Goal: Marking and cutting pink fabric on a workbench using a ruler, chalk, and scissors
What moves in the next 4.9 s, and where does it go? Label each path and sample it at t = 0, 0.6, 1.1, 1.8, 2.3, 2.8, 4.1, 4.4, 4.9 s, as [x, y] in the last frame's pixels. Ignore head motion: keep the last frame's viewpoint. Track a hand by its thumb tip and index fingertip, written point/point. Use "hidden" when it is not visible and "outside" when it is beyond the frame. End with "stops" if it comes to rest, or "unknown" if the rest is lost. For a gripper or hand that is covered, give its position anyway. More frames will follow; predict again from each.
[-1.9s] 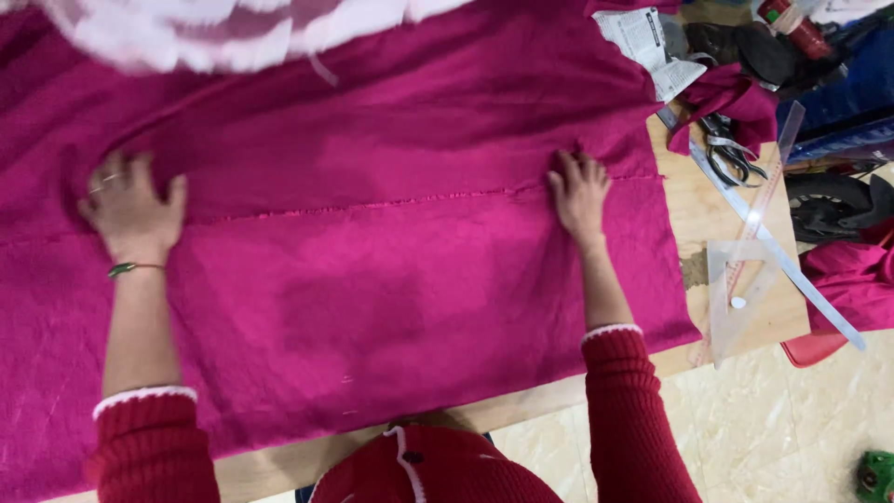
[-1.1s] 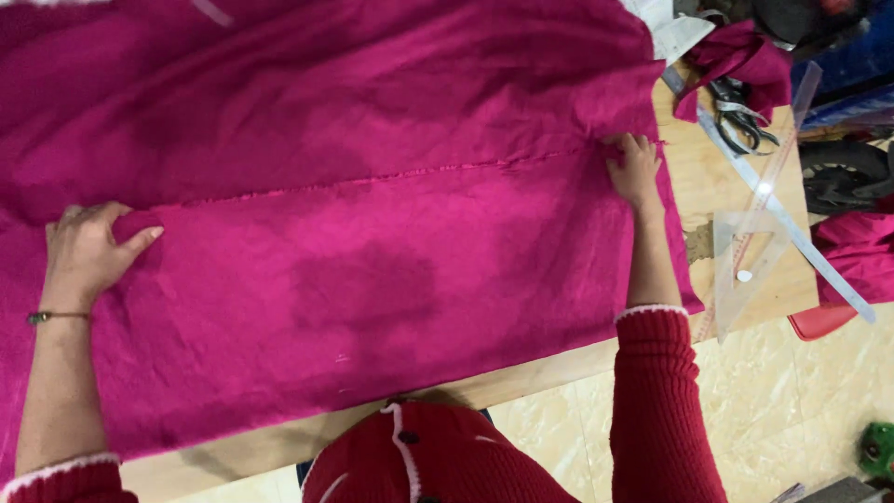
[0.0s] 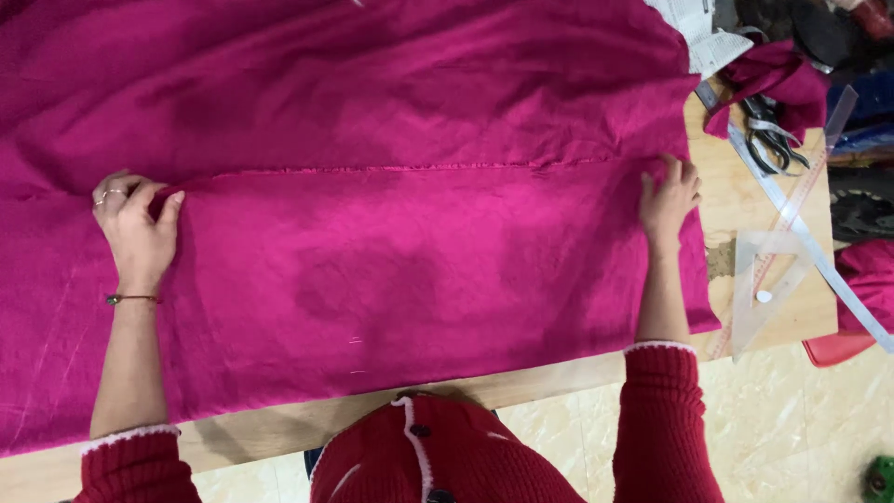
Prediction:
large pink fabric piece: [377, 189] [386, 176] [384, 187] [400, 198] [388, 189] [388, 179] [377, 199] [377, 198] [379, 191]
left hand: [180, 193]/[165, 190] [270, 310]/[236, 281] [271, 319]/[239, 292] [274, 317]/[237, 292] [310, 267]/[289, 236] [294, 213]/[273, 183] [335, 257]/[313, 228] [424, 308]/[421, 280] [416, 313]/[414, 286]
right hand: [644, 179]/[661, 156] [693, 282]/[705, 283] [692, 313]/[704, 317] [713, 331]/[717, 330] [688, 205]/[700, 177] [697, 168]/[704, 173] [596, 221]/[611, 199] [496, 275]/[496, 248] [555, 247]/[561, 226]

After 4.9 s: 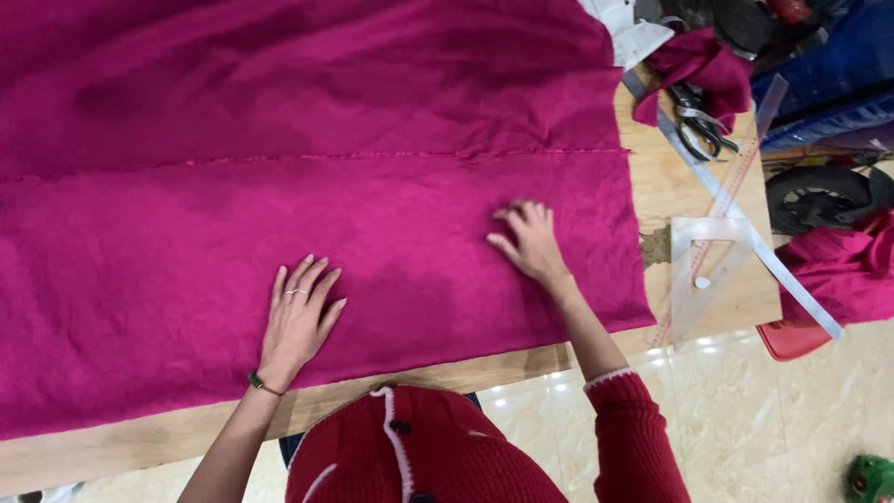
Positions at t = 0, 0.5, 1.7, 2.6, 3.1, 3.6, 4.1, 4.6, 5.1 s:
large pink fabric piece: [300, 175] [295, 185] [249, 186] [236, 185] [227, 182] [254, 172] [278, 175] [281, 178] [254, 183]
left hand: [343, 301]/[340, 272] [337, 303]/[336, 276] [22, 186]/outside [223, 371]/[228, 359] [180, 247]/[165, 210] [315, 341]/[323, 312] [331, 216]/[324, 190] [351, 361]/[352, 347] [321, 383]/[318, 369]
right hand: [492, 233]/[499, 212] [567, 183]/[577, 170] [272, 367]/[267, 332] [272, 365]/[266, 330] [272, 364]/[268, 328] [381, 317]/[396, 287] [418, 328]/[431, 298] [355, 346]/[351, 324] [380, 225]/[380, 206]

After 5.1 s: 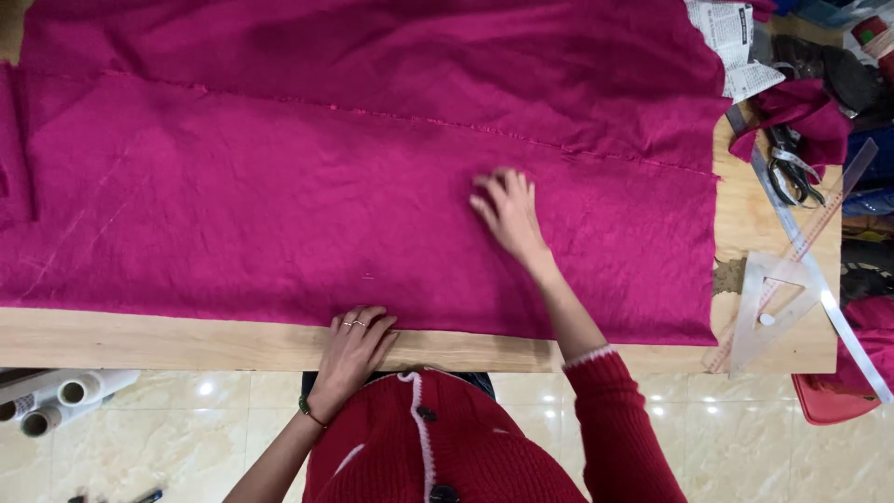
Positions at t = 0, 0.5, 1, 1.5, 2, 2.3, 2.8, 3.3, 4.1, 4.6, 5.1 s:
large pink fabric piece: [377, 140] [380, 139] [390, 140] [387, 141] [377, 145] [377, 145] [374, 144] [407, 141] [462, 147] [452, 136] [453, 132]
left hand: [395, 336]/[395, 322] [390, 335]/[385, 324] [402, 337]/[399, 324] [409, 342]/[408, 329] [391, 302]/[392, 283] [354, 222]/[348, 200] [330, 169]/[319, 133] [438, 284]/[449, 247] [489, 304]/[500, 266] [494, 298]/[504, 256] [491, 296]/[502, 256]
right hand: [474, 203]/[477, 185] [544, 169]/[550, 153] [542, 208]/[548, 193] [558, 174]/[568, 160] [479, 292]/[485, 269] [485, 293]/[490, 271] [485, 293]/[490, 272] [556, 298]/[572, 281] [701, 252]/[711, 245] [708, 176]/[714, 173] [712, 168]/[717, 172]

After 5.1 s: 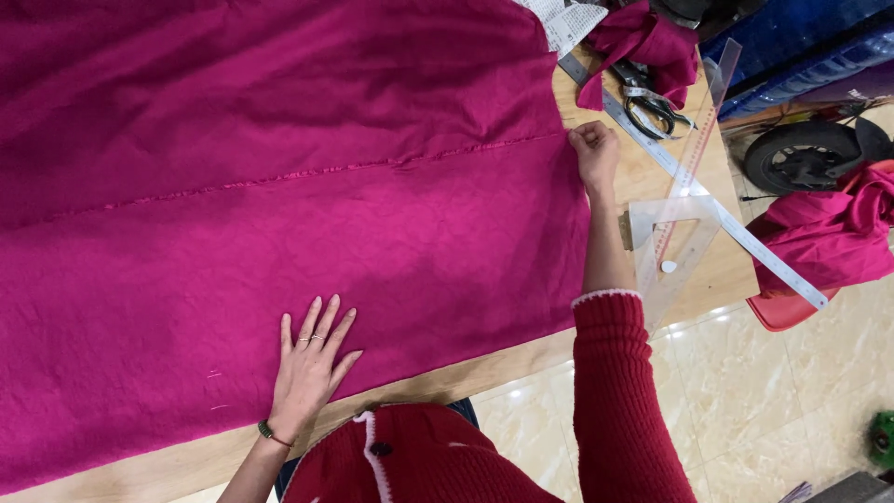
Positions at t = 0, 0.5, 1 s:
large pink fabric piece: [258, 196] [251, 196] [297, 197]
left hand: [359, 354]/[353, 310] [359, 354]/[354, 311] [426, 328]/[433, 299]
right hand: [570, 130]/[574, 134] [566, 132]/[576, 127] [558, 313]/[578, 299]

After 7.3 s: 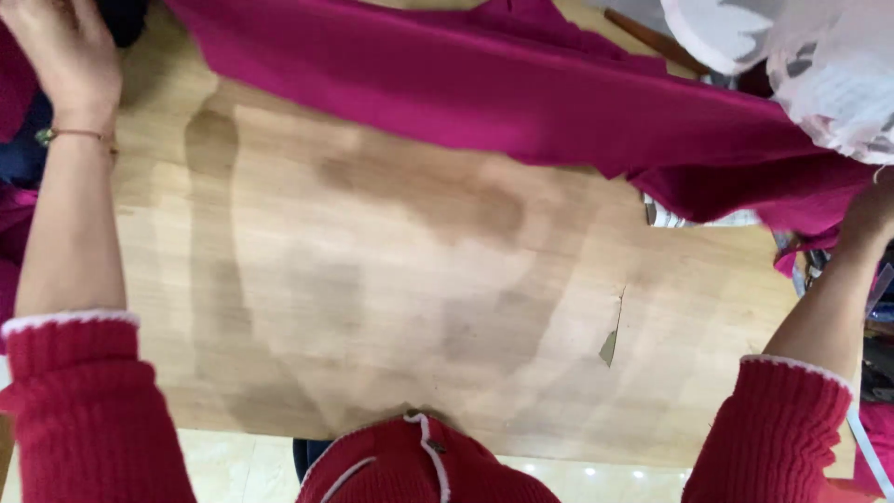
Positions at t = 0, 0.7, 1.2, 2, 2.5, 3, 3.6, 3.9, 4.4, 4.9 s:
large pink fabric piece: [517, 98] [492, 199] [481, 257] [470, 266] [472, 272] [473, 264] [478, 247] [463, 233] [459, 227] [455, 246]
newspaper sheets: [691, 217] [691, 217] [691, 217] [691, 217] [781, 258] [774, 227] stops
left hand: outside/[66, 7] [189, 275]/[180, 285] [174, 354]/[181, 339] [272, 310]/[261, 300] [320, 305]/[306, 275] [312, 275]/[303, 254] [369, 160]/[364, 146] [263, 116]/[266, 106] [232, 115]/[233, 103] [302, 206]/[296, 168]
right hand: [879, 179]/[872, 175] [694, 337]/[689, 333] [684, 417]/[683, 401] [755, 324]/[768, 325] [791, 284]/[799, 293] [777, 308]/[785, 306] [446, 246]/[455, 224] [431, 235]/[446, 212] [430, 233]/[443, 210] [437, 237]/[447, 213]

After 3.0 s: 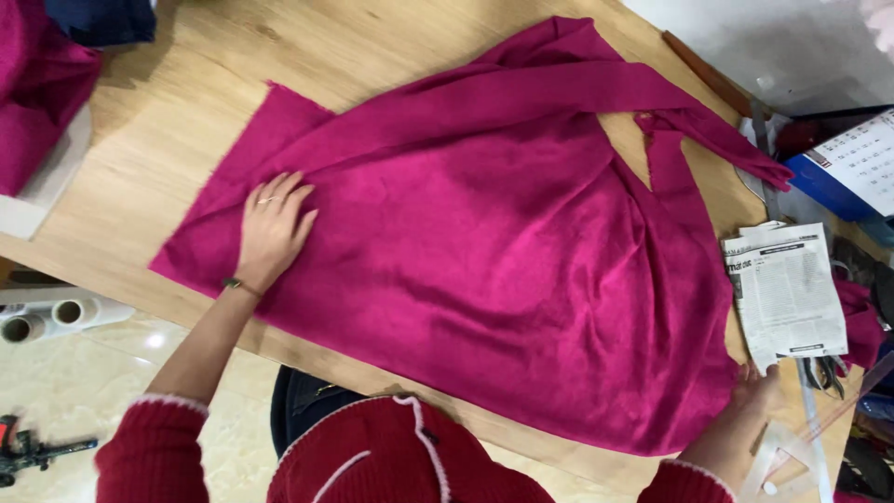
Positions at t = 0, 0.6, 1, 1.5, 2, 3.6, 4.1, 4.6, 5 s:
large pink fabric piece: [475, 245] [484, 231] [473, 210] [469, 204] [462, 222] [479, 233] [479, 233] [479, 233] [468, 227]
left hand: [316, 209]/[313, 186] [399, 120]/[397, 106] [308, 46]/[314, 37] [280, 40]/[284, 29] [323, 142]/[327, 105] unknown
right hand: [768, 364]/[777, 365] [453, 219]/[467, 200] [441, 204]/[460, 186] [440, 201]/[459, 182] [446, 207]/[462, 187] [540, 290]/[559, 272] [536, 292]/[553, 273] [624, 274]/[642, 262] [656, 227]/[683, 218]

